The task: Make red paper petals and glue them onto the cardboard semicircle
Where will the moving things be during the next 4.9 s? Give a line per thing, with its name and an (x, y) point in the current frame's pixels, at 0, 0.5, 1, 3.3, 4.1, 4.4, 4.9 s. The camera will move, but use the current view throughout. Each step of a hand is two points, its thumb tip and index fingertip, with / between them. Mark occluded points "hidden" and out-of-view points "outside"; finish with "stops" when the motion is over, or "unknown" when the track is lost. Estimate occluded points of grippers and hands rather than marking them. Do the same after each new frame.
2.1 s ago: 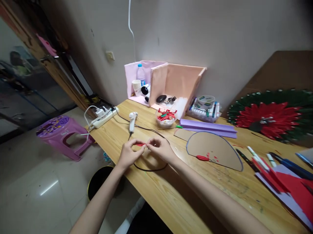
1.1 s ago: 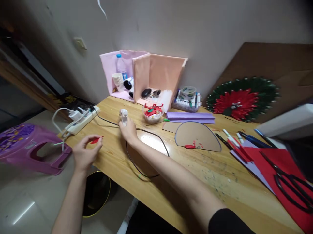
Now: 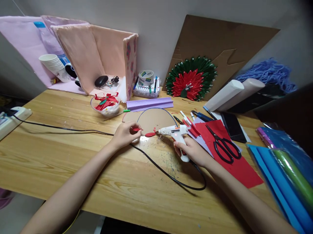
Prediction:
folded red paper petal: (136, 129) (137, 130) (137, 130) (131, 125) (151, 128) stops
white hot glue gun: (177, 135) (177, 134) (176, 134) (54, 116) stops
left hand: (140, 132)/(141, 130) (140, 132)/(141, 131) (141, 132)/(141, 131) (135, 128)/(138, 128) (155, 130)/(156, 130) stops
right hand: (173, 142)/(179, 153) (174, 142)/(180, 154) (174, 142)/(180, 155) (91, 179)/(90, 166) (165, 154)/(161, 156) (169, 145)/(165, 146) (169, 144)/(166, 146)

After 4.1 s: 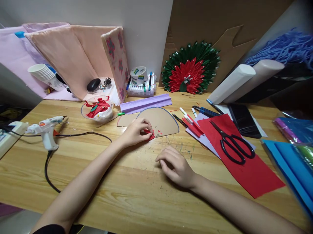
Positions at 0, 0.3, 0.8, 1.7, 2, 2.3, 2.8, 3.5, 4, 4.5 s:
left hand: (151, 134)/(153, 134) (152, 135)/(153, 134) (153, 135)/(153, 135) (154, 136)/(155, 136) (153, 136)/(154, 136) (152, 135)/(153, 134) (148, 132)/(144, 135) (150, 134)/(145, 139) (150, 132)/(146, 138) (149, 132)/(145, 136)
right hand: (162, 162)/(158, 164) (166, 150)/(163, 152) (167, 149)/(163, 151) (160, 136)/(157, 137) (159, 137)/(156, 137) (159, 138)/(156, 137) stops

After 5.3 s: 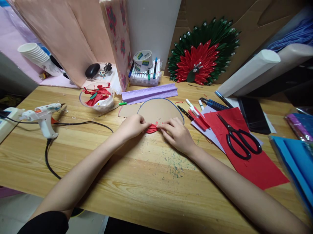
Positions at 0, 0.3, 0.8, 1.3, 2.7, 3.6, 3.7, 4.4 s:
folded red paper petal: (153, 127) (153, 126) (153, 127) (153, 126) (152, 126) (144, 119) (140, 113) (133, 110)
blue-edged cardboard semicircle: (160, 112) (160, 112) (160, 112) (160, 112) (157, 116) (157, 104) (152, 96) (139, 92)
left hand: (151, 124)/(145, 131) (150, 123)/(145, 129) (149, 125)/(145, 128) (150, 125)/(145, 128) (133, 117)/(131, 123) (128, 106)/(129, 108) (121, 102)/(124, 105) (112, 106)/(114, 104)
right hand: (161, 130)/(157, 128) (162, 129)/(157, 127) (161, 132)/(156, 129) (161, 132)/(157, 129) (182, 113)/(177, 110) (189, 110)/(185, 115) (205, 109)/(198, 108) (193, 116)/(192, 113)

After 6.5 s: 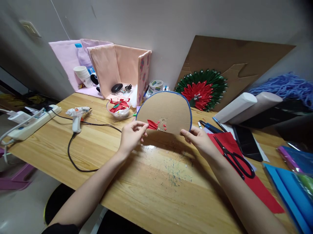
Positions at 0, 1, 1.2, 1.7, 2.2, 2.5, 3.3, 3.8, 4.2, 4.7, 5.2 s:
blue-edged cardboard semicircle: (164, 112) (163, 114) (162, 115) (162, 116) (160, 121) stops
small cut piece of red paper: hidden hidden hidden hidden (197, 136) (197, 136) (197, 136) (204, 136) (214, 139) (220, 139) (227, 140)
left hand: (150, 125)/(148, 127) (149, 125)/(147, 129) (148, 124)/(146, 126) (146, 124)/(144, 130) (101, 116)/(114, 121) (152, 130)/(151, 136) (196, 131)/(189, 126) (206, 133)/(200, 124) (221, 142)/(215, 139) (229, 150)/(222, 143) (224, 139)/(216, 139)
right hand: (181, 130)/(185, 136) (179, 131)/(183, 136) (178, 131)/(182, 136) (177, 132)/(182, 137) (173, 132)/(177, 138) (183, 138)/(185, 131) (239, 148)/(239, 155) (209, 141)/(210, 140) (213, 145)/(212, 147) (226, 146)/(226, 148) (226, 147)/(222, 148)

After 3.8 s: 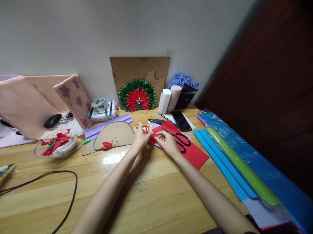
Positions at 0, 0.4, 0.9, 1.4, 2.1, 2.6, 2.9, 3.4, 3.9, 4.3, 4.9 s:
black scissors: (178, 138) (178, 138) (178, 138) (178, 138) (175, 139) (166, 145) (157, 155) (161, 152) (160, 152) stops
small cut piece of red paper: (152, 135) (156, 135) (159, 133) (162, 131) (143, 124) (144, 117) (145, 118) (151, 122) (151, 122) (149, 125) (150, 125)
left hand: (152, 132)/(147, 126) (158, 136)/(156, 135) (164, 139)/(160, 136) (159, 133)/(157, 134) (143, 123)/(143, 127) (143, 118)/(143, 123) (143, 119)/(143, 123) (151, 124)/(151, 127) (151, 123)/(150, 127) stops
right hand: (154, 137)/(156, 136) (155, 140)/(158, 141) (161, 137)/(164, 138) (161, 139)/(162, 140) (179, 147)/(181, 140) (158, 146)/(159, 146) (160, 149)/(149, 157) (162, 146)/(149, 152) (162, 151)/(153, 155) (159, 151)/(155, 155) (156, 147)/(156, 153)

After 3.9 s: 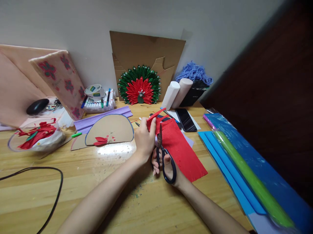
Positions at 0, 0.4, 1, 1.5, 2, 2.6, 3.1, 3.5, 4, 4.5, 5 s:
small cut piece of red paper: (155, 119) (152, 121) (153, 122) (152, 123) (153, 124) (153, 125) (156, 124) (157, 123) (154, 125) stops
left hand: (154, 120)/(153, 125) (154, 117)/(149, 127) (156, 118)/(151, 126) (151, 116)/(148, 125) (155, 118)/(151, 126) (155, 116)/(149, 123) (159, 118)/(154, 125) (157, 117)/(154, 122) (158, 120)/(154, 122) (161, 123)/(154, 124) (163, 129)/(157, 132)
right hand: (167, 156)/(154, 158) (162, 154)/(155, 156) (159, 150)/(157, 155) (161, 154)/(156, 158) (162, 153)/(156, 157) (159, 151)/(157, 156) (163, 150)/(158, 154) (160, 150)/(158, 156) (169, 151)/(157, 158) stops

